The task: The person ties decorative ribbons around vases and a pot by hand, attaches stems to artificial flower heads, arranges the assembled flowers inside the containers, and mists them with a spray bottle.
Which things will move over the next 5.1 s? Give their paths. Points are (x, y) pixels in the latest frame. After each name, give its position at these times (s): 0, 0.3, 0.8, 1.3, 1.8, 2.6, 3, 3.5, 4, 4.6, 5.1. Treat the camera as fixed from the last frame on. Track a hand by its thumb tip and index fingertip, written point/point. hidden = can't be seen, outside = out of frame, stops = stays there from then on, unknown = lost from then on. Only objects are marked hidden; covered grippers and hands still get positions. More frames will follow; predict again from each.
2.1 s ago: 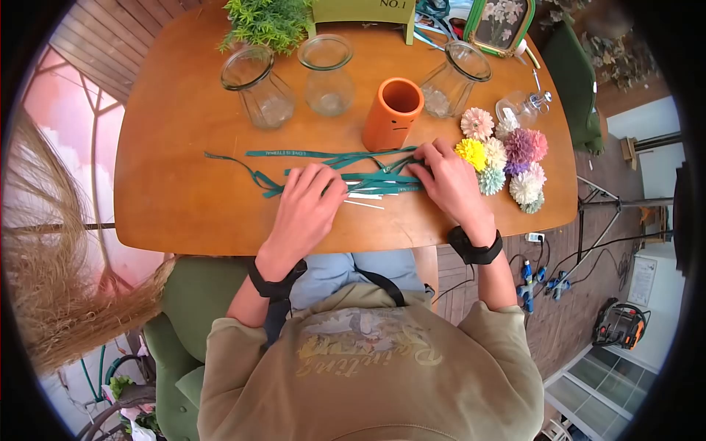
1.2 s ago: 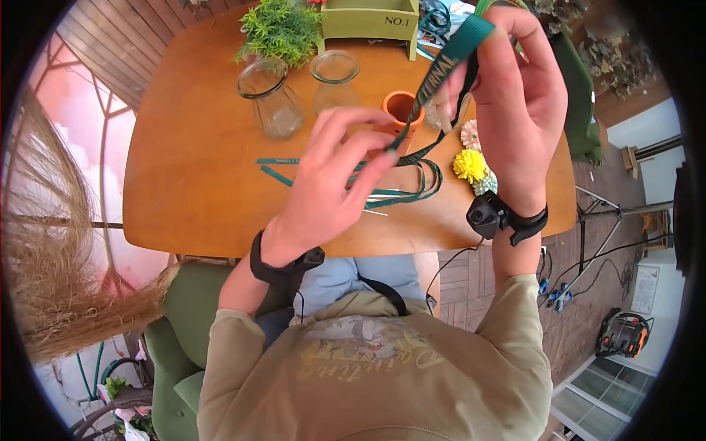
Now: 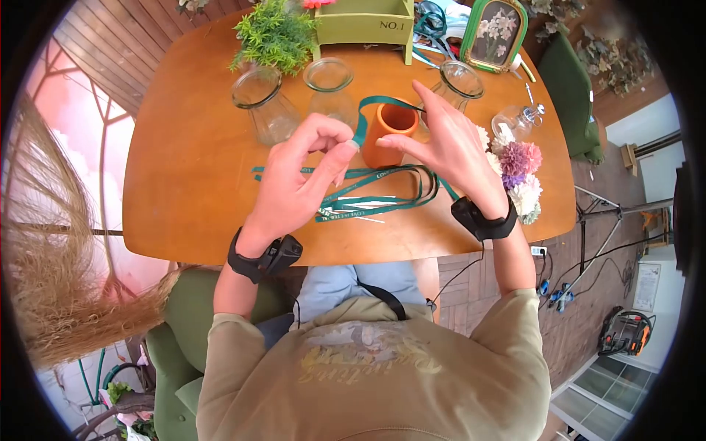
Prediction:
teal printed ribbon: (381, 100) (363, 90) (391, 108) (349, 156) (353, 190) (350, 178) (311, 84) (294, 141) (368, 160) (324, 177) (342, 179)
orange face pot: (389, 132) (386, 123) (385, 99) stops
clear glass vase: (267, 104) (267, 104) (267, 104) (265, 107) (303, 143) (318, 153) stops
left hand: (354, 148)/(350, 145) (332, 138)/(326, 138) (281, 160)/(271, 151) (285, 123)/(257, 94) (322, 168)/(295, 127) (316, 197)/(294, 152) (251, 99)/(255, 121) (284, 154)/(290, 170) (318, 173)/(333, 185) (334, 189)/(337, 185) (314, 176)/(326, 186)
right hand: (390, 130)/(416, 87) (383, 117)/(408, 100) (395, 95)/(422, 72) (359, 216)/(366, 162) (369, 211)/(372, 190) (368, 149)/(356, 143) (387, 77)/(386, 68) (388, 143)/(393, 145) (379, 182)/(381, 179) (363, 183)/(352, 192) (352, 215)/(336, 198)

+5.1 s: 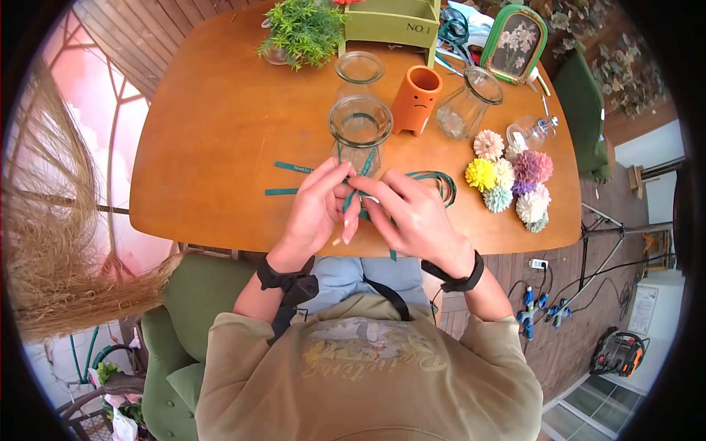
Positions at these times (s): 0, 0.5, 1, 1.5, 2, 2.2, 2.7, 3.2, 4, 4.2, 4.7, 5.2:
teal printed ribbon: (366, 168) (354, 168) (357, 165) (355, 156) (350, 154) (355, 159) (350, 156) (358, 154) (364, 157) (365, 159) (363, 165) (364, 187)
left hand: (339, 163)/(350, 174) (343, 167)/(353, 169) (349, 182)/(355, 169) (326, 184)/(314, 185) (311, 186)/(302, 181) (318, 186)/(320, 183) (284, 158)/(271, 167) (287, 167)/(283, 176) (327, 179)/(337, 180) (353, 197)/(354, 200) (359, 191)/(353, 196) (345, 169)/(346, 180)
right hand: (374, 205)/(360, 185) (370, 169)/(373, 165) (365, 177)/(363, 173) (388, 154)/(387, 147) (398, 148)/(401, 144) (398, 148)/(401, 145) (405, 153)/(408, 151) (414, 155)/(416, 152) (398, 176)/(402, 175) (385, 183)/(389, 183) (374, 185)/(373, 192) (376, 195)/(381, 176)

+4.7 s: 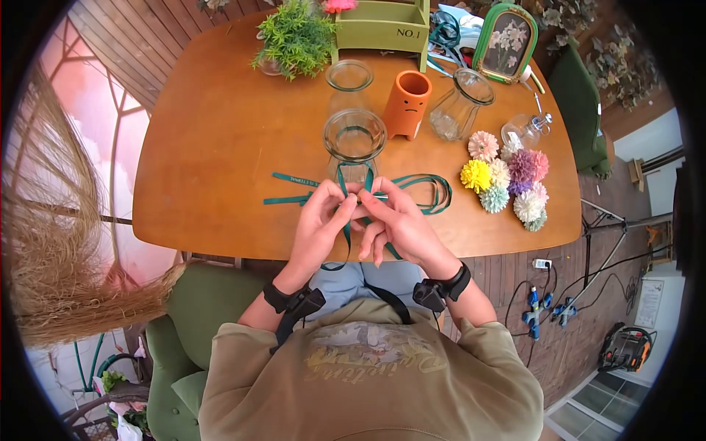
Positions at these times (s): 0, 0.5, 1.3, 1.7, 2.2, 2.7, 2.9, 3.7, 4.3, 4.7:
teal printed ribbon: (355, 171) (357, 193) (354, 180) (352, 178) (354, 166) (356, 166) (357, 164) (360, 177) stops
left hand: (353, 197)/(346, 202) (338, 176)/(339, 187) (347, 189)/(350, 180) (343, 177)/(344, 171) (301, 160)/(302, 158) (303, 154)/(307, 153) (303, 157)/(309, 154) (357, 205)/(356, 199) (353, 188)/(353, 185) (352, 172)/(356, 179)
right hand: (366, 190)/(366, 197) (369, 200)/(373, 181) (368, 180)/(370, 173) (363, 190)/(360, 180) (399, 163)/(397, 155) (403, 166)/(403, 167) (402, 171)/(402, 169) (373, 190)/(364, 188) (365, 200)/(364, 199) (370, 203)/(371, 183)

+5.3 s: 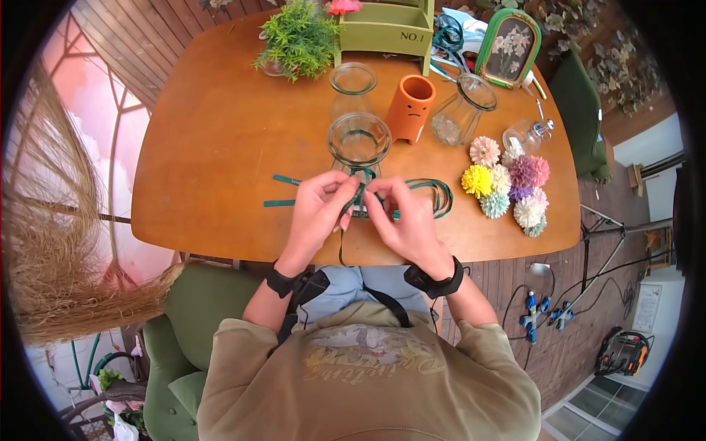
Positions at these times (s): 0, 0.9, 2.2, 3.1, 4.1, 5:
pale blue flower head: (494, 205) (494, 205) (494, 205) (497, 197) (488, 214) (506, 213)
white stem stick: hidden hidden hidden hidden (398, 218) (405, 239)
left hand: (355, 180)/(360, 191) (350, 188)/(354, 183) (341, 180)/(341, 173) (347, 225)/(349, 221) (381, 229)/(399, 214) (390, 243)/(402, 237)
right hand: (368, 198)/(372, 187) (371, 193)/(367, 187) (380, 182)/(379, 174) (481, 193)/(495, 181) (501, 210)/(505, 203) (506, 214)/(513, 201)

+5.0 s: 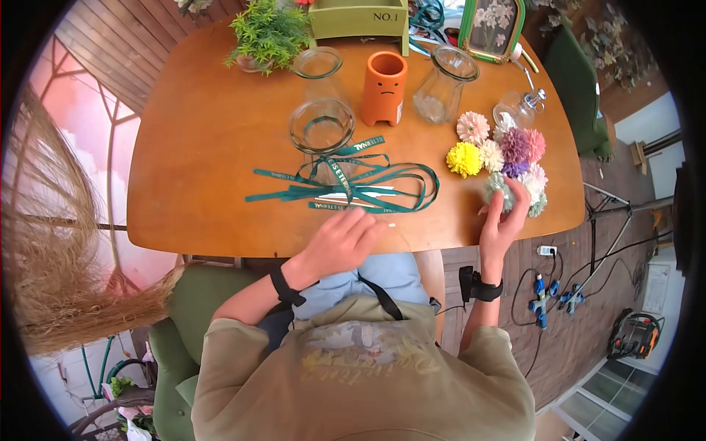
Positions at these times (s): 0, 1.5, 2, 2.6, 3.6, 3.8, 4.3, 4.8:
pale blue flower head: (500, 192) (393, 49) (393, 55) (381, 72) (381, 60) (373, 55) (359, 109) (344, 115)
white stem stick: (386, 225) (341, 94) (334, 98) (300, 114) (339, 87) (330, 86) hidden hidden
left hand: (371, 230)/(382, 223) (354, 83)/(366, 74) (351, 85)/(360, 76) (342, 80)/(345, 71) (321, 103)/(312, 101) (309, 106)/(301, 94) (299, 117)/(302, 82) (356, 233)/(365, 221)
right hand: (500, 193)/(505, 178) (392, 48)/(392, 16) (389, 52)/(394, 14) (377, 86)/(374, 33) (371, 70)/(375, 30) (368, 60)/(366, 28) (351, 142)/(338, 99) (463, 177)/(476, 162)

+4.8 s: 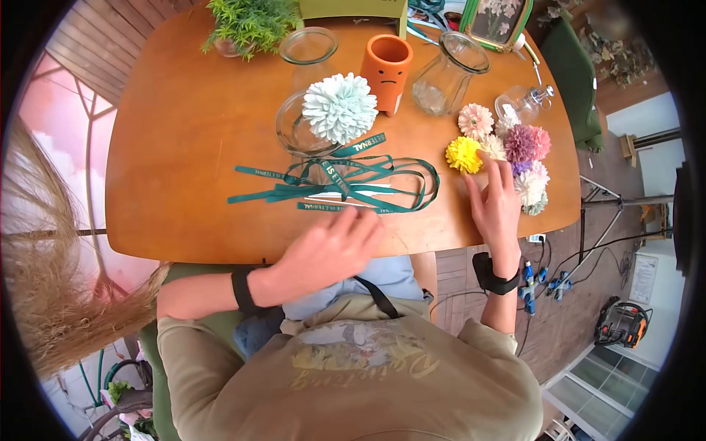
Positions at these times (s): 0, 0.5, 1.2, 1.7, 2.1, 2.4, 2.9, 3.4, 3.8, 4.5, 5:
yellow flower head: (463, 154) (454, 158) (488, 183) (539, 110) outside outside outside outside (421, 16) (272, 85) hidden
white stem stick: (342, 203) (353, 202) (354, 244) (351, 43) (345, 42) (306, 22) (389, 24) (413, 24) (286, 88) hidden hidden
left hand: (352, 240)/(362, 226) (326, 217)/(339, 200) (323, 249)/(333, 241) (301, 88)/(338, 34) (389, 25)/outside (338, 18)/outside (356, 54)/(391, 11) (376, 53)/(398, 15) (347, 52)/(353, 31) outside (339, 94)/(357, 77)
right hand: (467, 177)/(481, 160) (452, 181)/(472, 154) (477, 189)/(488, 183) (526, 110)/(556, 60) outside outside outside outside (381, 53)/outside (305, 99)/(265, 73) (419, 59)/(404, 32)

